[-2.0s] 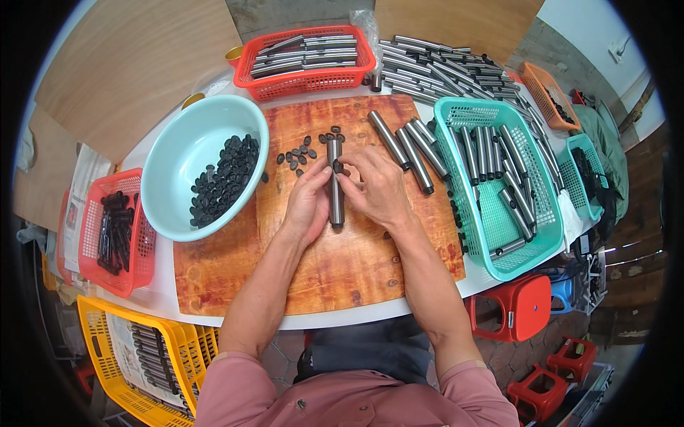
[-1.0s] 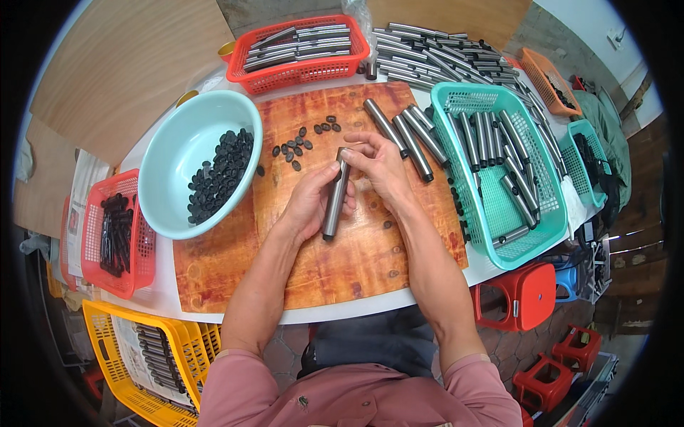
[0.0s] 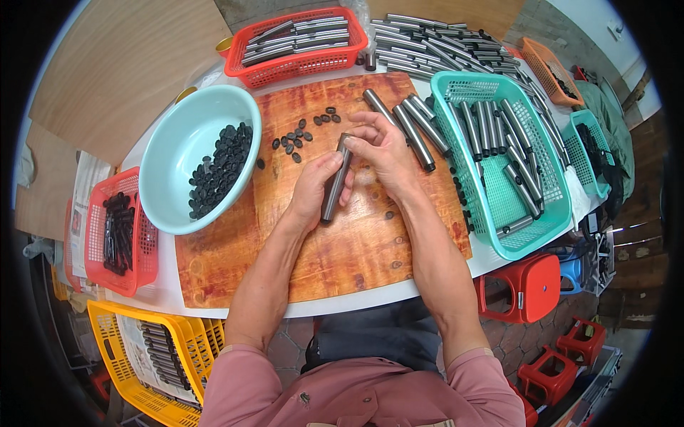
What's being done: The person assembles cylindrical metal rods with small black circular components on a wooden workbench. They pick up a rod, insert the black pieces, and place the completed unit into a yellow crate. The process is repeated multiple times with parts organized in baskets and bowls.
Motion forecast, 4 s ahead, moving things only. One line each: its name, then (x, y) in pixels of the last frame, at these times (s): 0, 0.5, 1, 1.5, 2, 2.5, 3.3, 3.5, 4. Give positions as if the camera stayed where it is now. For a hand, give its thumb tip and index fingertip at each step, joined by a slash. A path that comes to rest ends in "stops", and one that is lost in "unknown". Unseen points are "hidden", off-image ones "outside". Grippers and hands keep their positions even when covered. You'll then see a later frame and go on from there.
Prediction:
metal tube with black end: (337, 179) (338, 179) (339, 178) (343, 156) (327, 187) (330, 199) (325, 207) stops
left hand: (336, 151)/(353, 164) (341, 152)/(355, 164) (340, 152)/(358, 162) (344, 159)/(350, 164) (327, 202)/(319, 186) (330, 214)/(324, 195) (331, 213)/(326, 199) stops
right hand: (346, 141)/(350, 119) (347, 139)/(351, 117) (350, 138)/(354, 116) (353, 130)/(353, 122) (346, 180)/(340, 166) (353, 196)/(344, 177) (332, 156)/(331, 150) (326, 156)/(330, 152) (332, 156)/(333, 148)

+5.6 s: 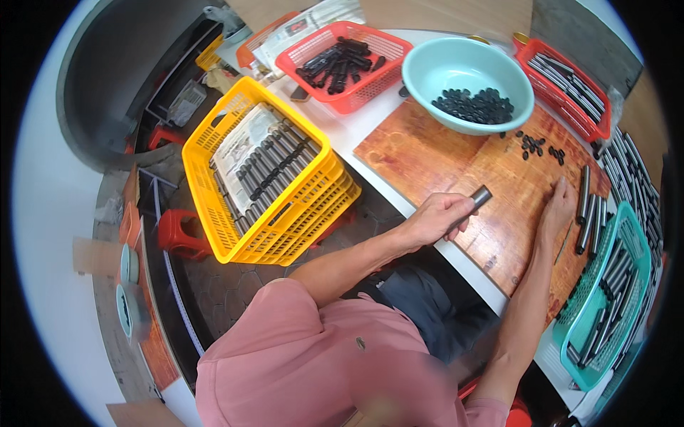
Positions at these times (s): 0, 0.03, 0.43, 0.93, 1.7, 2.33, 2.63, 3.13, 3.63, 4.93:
metal tube with black end: (465, 210) (449, 208) (263, 152) (239, 193) (244, 191) (241, 178) hidden hidden hidden hidden
metal tube with black end: (584, 193) (584, 193) (584, 193) (584, 193) (584, 193) (584, 193) (584, 193) (584, 193) (589, 193) (574, 169)
left hand: (470, 198)/(471, 216) (458, 192)/(463, 209) (261, 138)/(266, 140) (238, 186)/(237, 190) (245, 188)/(244, 193) (239, 187)/(238, 195) (235, 184)/(235, 192) (306, 110)/(307, 94) (569, 195)/(571, 194) (570, 177)/(571, 186)
right hand: (564, 177)/(553, 187) (564, 177)/(552, 188) (564, 179)/(554, 189) (564, 180)/(556, 192) (564, 181)/(556, 195) (557, 182)/(550, 193) (555, 182)/(549, 192) (552, 183)/(556, 185) (586, 204)/(594, 206) (570, 194)/(584, 186)

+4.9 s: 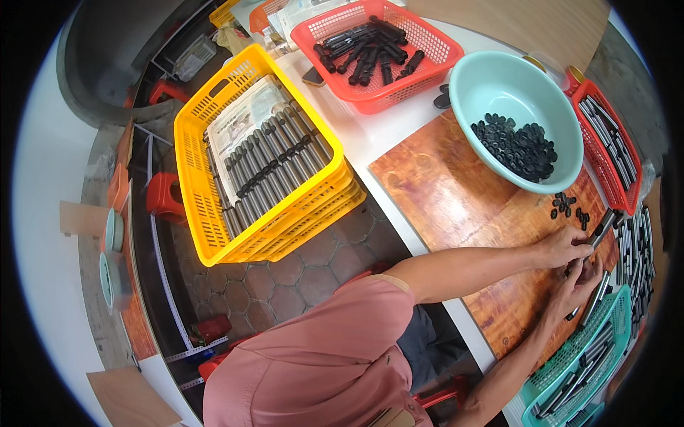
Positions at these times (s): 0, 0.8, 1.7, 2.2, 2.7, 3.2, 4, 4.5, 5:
metal tube with black end: (593, 238) (591, 239) (576, 239) (573, 238) (566, 213) (566, 220) (566, 226) (566, 234) (566, 241)
small black oval button: (584, 225) (584, 225) (584, 225) (584, 225) (584, 225) (572, 243) (568, 254) (567, 254) (588, 252)
left hand: (588, 250)/(586, 257) (587, 249)/(586, 255) (580, 227)/(585, 235) (580, 225)/(584, 231) (572, 196)/(579, 202) (573, 202)/(579, 208) (572, 210)/(578, 217) (573, 218)/(578, 224) (574, 228)/(578, 233)
right hand: (581, 261)/(596, 256) (579, 259)/(593, 252) (567, 254)/(579, 244) (565, 253)/(575, 243) (575, 245)/(585, 234) (570, 245)/(575, 241) (564, 256)/(570, 248) (565, 258)/(570, 252) (581, 256)/(591, 250)

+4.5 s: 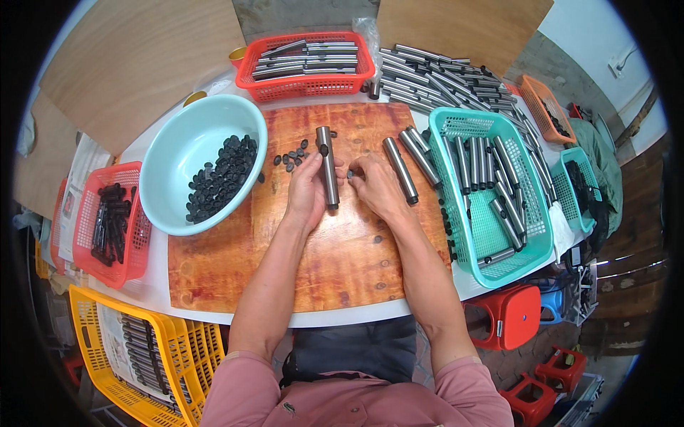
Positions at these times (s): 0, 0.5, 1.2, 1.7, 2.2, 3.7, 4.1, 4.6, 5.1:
metal tube with black end: (328, 168) (335, 171) (338, 174) (340, 175) (343, 178) (345, 194) (344, 195) (345, 194) (331, 199)
small black oval button: (351, 174) (354, 155) (355, 153) (355, 153) (345, 161) hidden hidden hidden hidden
left hand: (317, 154)/(330, 148) (327, 158)/(338, 152) (330, 159)/(342, 154) (332, 160)/(344, 154) (338, 163)/(345, 148) (346, 163)/(359, 179) (344, 163)/(360, 185) (348, 170)/(364, 181) (340, 186)/(347, 183)
right hand: (355, 176)/(356, 167) (357, 163)/(360, 147) (358, 162)/(361, 146) (359, 163)/(361, 146) (350, 169)/(352, 155) (354, 156)/(357, 138) (353, 159)/(355, 139) (357, 155)/(359, 134) (351, 161)/(342, 147)

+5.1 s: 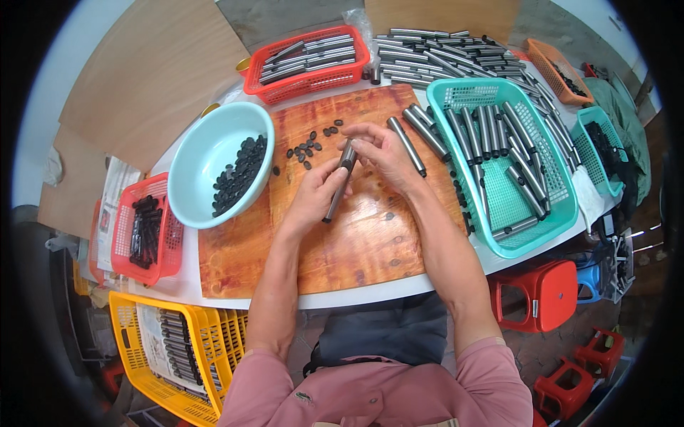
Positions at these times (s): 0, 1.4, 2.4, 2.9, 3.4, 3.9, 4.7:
metal tube with black end: (340, 183) (331, 199) (329, 207) (328, 203) (330, 201) (309, 238) (165, 375)
left hand: (345, 169)/(354, 166) (334, 207)/(330, 190) (339, 207)/(334, 195) (338, 207)/(333, 194) (339, 204)/(335, 192) (297, 220)/(313, 222) (158, 369)/(159, 368)
right hand: (352, 144)/(344, 133) (354, 188)/(338, 174) (336, 160)/(337, 153) (333, 154)/(340, 149) (343, 151)/(346, 145) (353, 137)/(351, 145) (361, 125)/(361, 138)

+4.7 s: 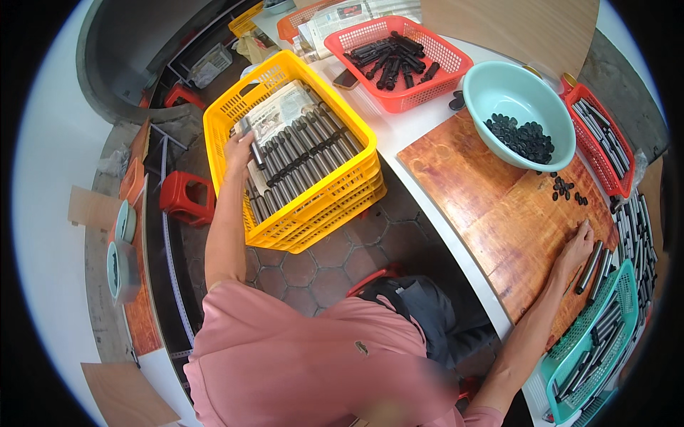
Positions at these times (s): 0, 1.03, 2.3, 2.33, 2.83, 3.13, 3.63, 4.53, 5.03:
metal tube with black end: (253, 144) (258, 174) hidden hidden hidden hidden hidden hidden hidden
metal tube with black end: (589, 267) (589, 267) (589, 267) (589, 267) (589, 267) (590, 262) (593, 245) (566, 220) (558, 264)
left hand: (255, 134)/(255, 135) (260, 169)/(257, 173) (244, 156)/(245, 161) (242, 151)/(242, 154) (430, 130)/(440, 120) (558, 226)/(561, 222) (570, 224)/(573, 219) (569, 217)/(573, 212) (565, 266)/(569, 271)
right hand: (588, 220)/(577, 224) (587, 221)/(577, 226) (583, 221)/(578, 225) (582, 219)/(576, 224) (583, 232)/(585, 236) (585, 273)/(591, 274) (588, 249)/(599, 249) (561, 228)/(570, 227) (587, 235)/(589, 231)

